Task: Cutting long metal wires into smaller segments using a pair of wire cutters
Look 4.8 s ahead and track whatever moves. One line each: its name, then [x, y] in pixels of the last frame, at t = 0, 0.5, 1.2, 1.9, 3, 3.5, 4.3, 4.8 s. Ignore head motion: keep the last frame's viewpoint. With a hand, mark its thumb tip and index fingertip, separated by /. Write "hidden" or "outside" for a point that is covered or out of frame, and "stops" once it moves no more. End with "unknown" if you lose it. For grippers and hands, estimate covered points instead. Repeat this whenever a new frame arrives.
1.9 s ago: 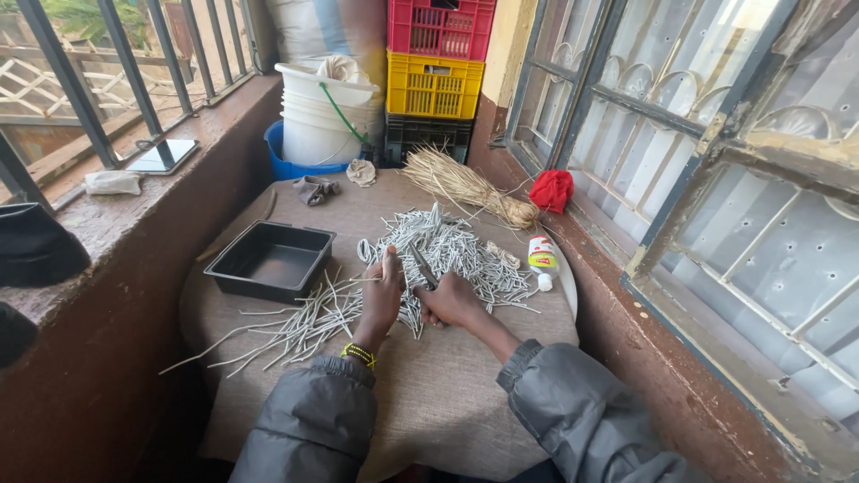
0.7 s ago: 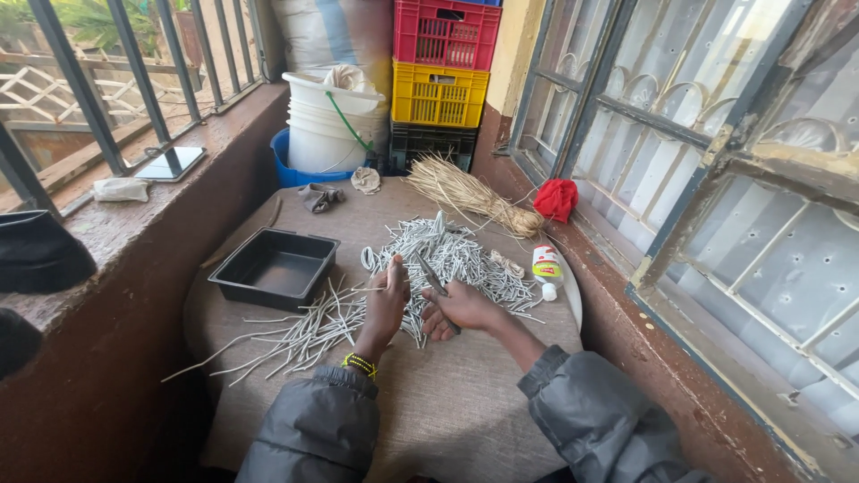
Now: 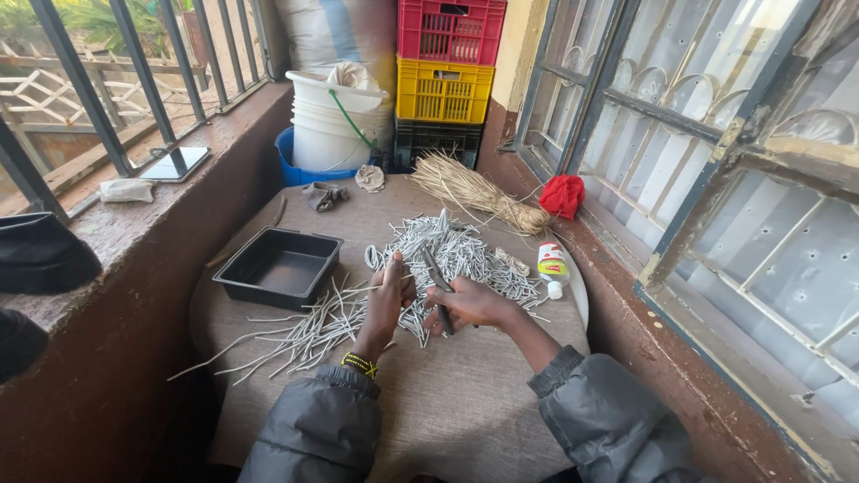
dark-handled wire cutters: [439, 282] [435, 286] [441, 282] [440, 285] [442, 285] [440, 283] [488, 278] [496, 291]
left hand: [395, 253]/[397, 290] [405, 256]/[401, 294] [399, 252]/[400, 292] [405, 258]/[403, 297] [403, 255]/[398, 297] [399, 253]/[396, 293] [403, 258]/[394, 293] [321, 293]/[326, 282]
right hand: [425, 285]/[429, 303] [419, 294]/[434, 328] [431, 298]/[432, 308] [435, 298]/[431, 302] [435, 294]/[424, 297] [427, 286]/[433, 317] [471, 275]/[452, 288] [486, 287]/[460, 297]

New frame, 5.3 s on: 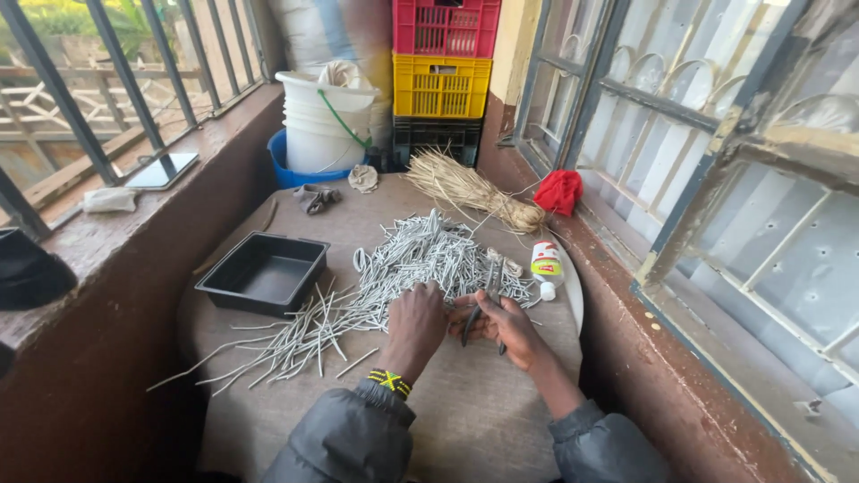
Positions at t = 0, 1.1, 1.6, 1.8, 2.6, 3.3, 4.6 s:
dark-handled wire cutters: [490, 298] [463, 302] [451, 295] [443, 284] [442, 289] stops
thin grey metal wire: hidden [386, 278] [378, 299] [375, 296] [379, 294] [376, 292] [371, 292]
left hand: [444, 318]/[431, 307] [379, 260]/[414, 284] [383, 262]/[398, 303] [382, 258]/[393, 298] [387, 256]/[394, 297] [383, 256]/[388, 295] [376, 255]/[385, 296]
right hand: [478, 290]/[454, 298] [448, 307]/[436, 319] [435, 301]/[441, 313] [429, 289]/[433, 310] [420, 305]/[431, 323] [407, 304]/[428, 322] [407, 302]/[416, 318]

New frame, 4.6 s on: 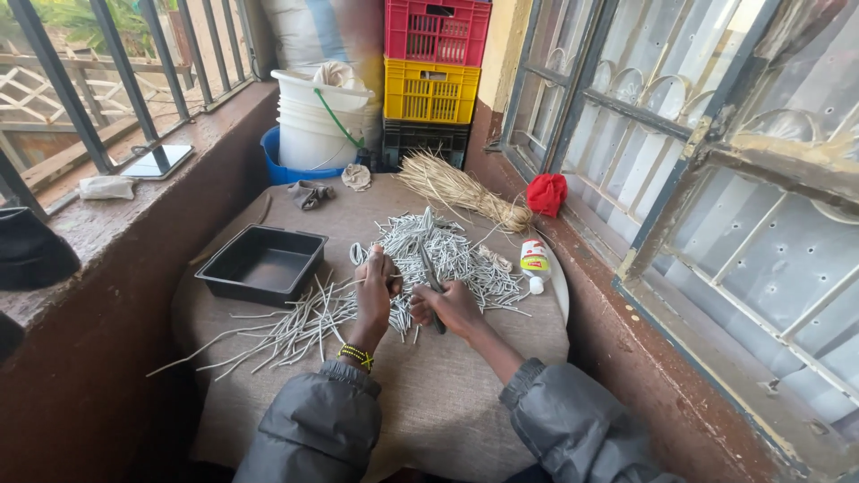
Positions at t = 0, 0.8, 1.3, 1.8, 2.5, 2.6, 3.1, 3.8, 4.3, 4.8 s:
dark-handled wire cutters: [432, 279] [427, 281] [430, 279] [425, 276] [424, 277] [423, 276] [426, 275] [426, 282] [428, 284] [454, 275]
thin grey metal wire: [369, 279] [367, 283] [370, 282] [365, 283] [364, 282] [364, 281] [362, 276] [358, 272] [312, 280] hidden
left hand: [375, 244]/[383, 283] [373, 248]/[381, 287] [378, 245]/[387, 285] [374, 247]/[383, 286] [370, 247]/[378, 286] [372, 247]/[378, 286] [370, 244]/[374, 282] [371, 246]/[377, 278] [306, 318]/[324, 310] [391, 287]/[393, 289]
right hand: [404, 289]/[411, 306] [404, 292]/[414, 314] [406, 293]/[421, 312] [412, 291]/[416, 313] [407, 283]/[417, 312] [411, 284]/[412, 309] [410, 282]/[414, 309] [411, 293]/[396, 294] [415, 292]/[399, 294] [443, 268]/[414, 274]

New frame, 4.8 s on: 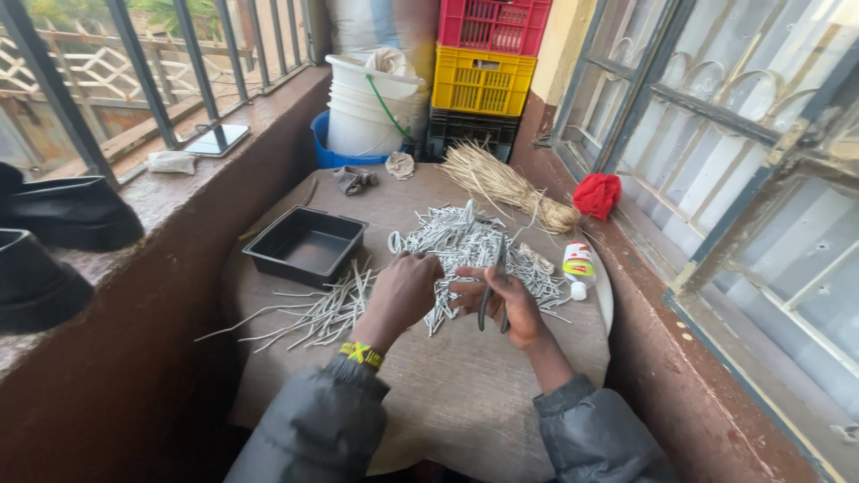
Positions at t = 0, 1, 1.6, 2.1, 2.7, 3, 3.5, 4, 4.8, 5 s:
dark-handled wire cutters: [498, 275] [509, 276] [497, 291] [506, 288] [499, 296] [487, 276] [498, 275] [491, 282] stops
thin grey metal wire: hidden [454, 254] [422, 252] [413, 248] [409, 252] [413, 259] [419, 271] stops
left hand: [431, 281]/[434, 283] [475, 248]/[477, 244] [448, 231]/[449, 244] [413, 219]/[435, 263] [401, 222]/[425, 265] [427, 233]/[430, 275] [456, 249]/[448, 289] [445, 249]/[447, 286] stops
right hand: [487, 267]/[456, 269] [493, 271]/[478, 291] [476, 296]/[459, 298] [491, 294]/[491, 309] [488, 302]/[489, 314] [475, 281]/[472, 292] [474, 274]/[483, 303] [472, 283]/[474, 303] [466, 286]/[472, 302] [467, 287]/[474, 312]

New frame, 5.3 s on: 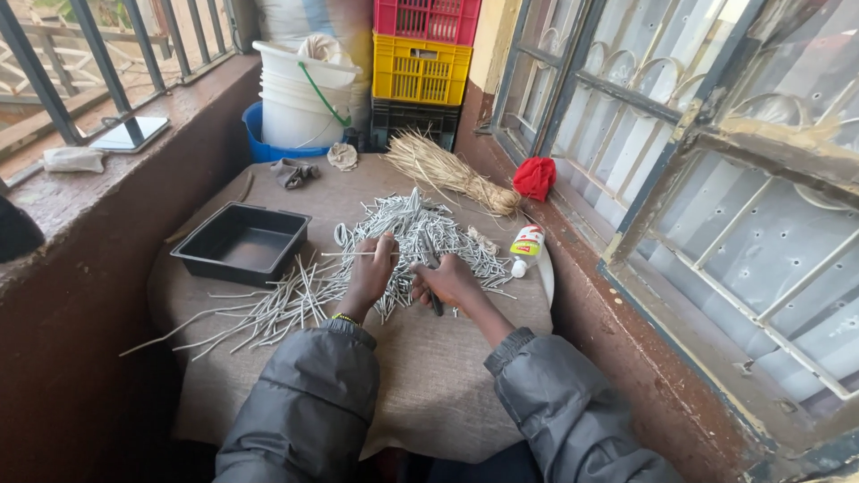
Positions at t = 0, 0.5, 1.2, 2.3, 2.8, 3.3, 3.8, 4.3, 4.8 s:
dark-handled wire cutters: [432, 262] [429, 262] [431, 261] [431, 264] [420, 258] [423, 247] [427, 248] [423, 250] [421, 254]
thin grey metal wire: [360, 254] [355, 252] [360, 253] [356, 252] [341, 248] [343, 246] [342, 247] [339, 242] [337, 240]
left hand: [388, 224]/[391, 260] [387, 233]/[391, 270] [388, 226]/[392, 265] [382, 234]/[389, 267] [370, 227]/[382, 260] [369, 224]/[383, 263] [370, 222]/[384, 266] [367, 222]/[377, 262] [362, 222]/[371, 262]
right hand: [412, 266]/[415, 287] [411, 268]/[414, 282] [409, 259]/[415, 284] [405, 270]/[410, 286] [396, 266]/[402, 296] [410, 265]/[416, 290] [413, 253]/[417, 285] [407, 257]/[395, 274] [406, 256]/[396, 276]

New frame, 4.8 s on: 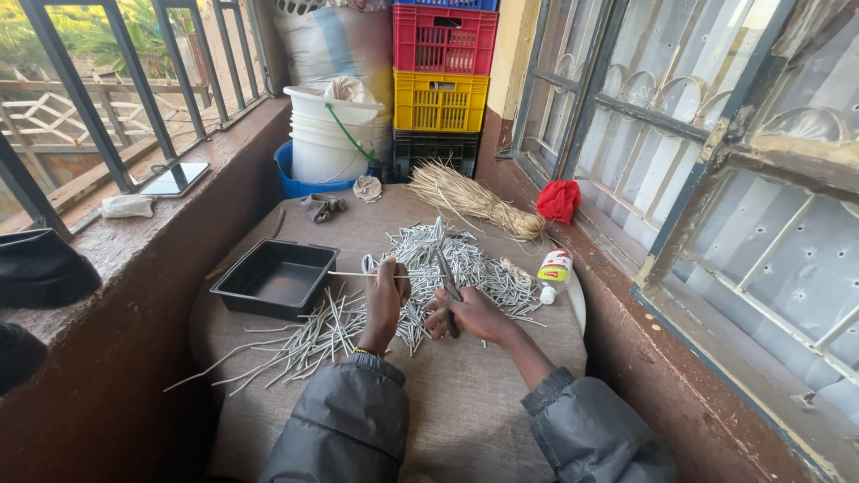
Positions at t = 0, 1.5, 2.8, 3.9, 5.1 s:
dark-handled wire cutters: [450, 284] [475, 304] [549, 299] [479, 308] [467, 297]
thin grey metal wire: [368, 275] [328, 319] hidden hidden hidden
thin grey metal wire: hidden hidden hidden [409, 271] [426, 298]
left hand: [392, 257]/[401, 295] [350, 296]/[354, 281] [458, 306]/[461, 302] [444, 260]/[415, 246] [461, 279]/[449, 320]
right hand: [434, 287]/[426, 307] [460, 304]/[443, 315] [541, 285]/[521, 284] [469, 307]/[463, 298] [457, 295]/[464, 307]

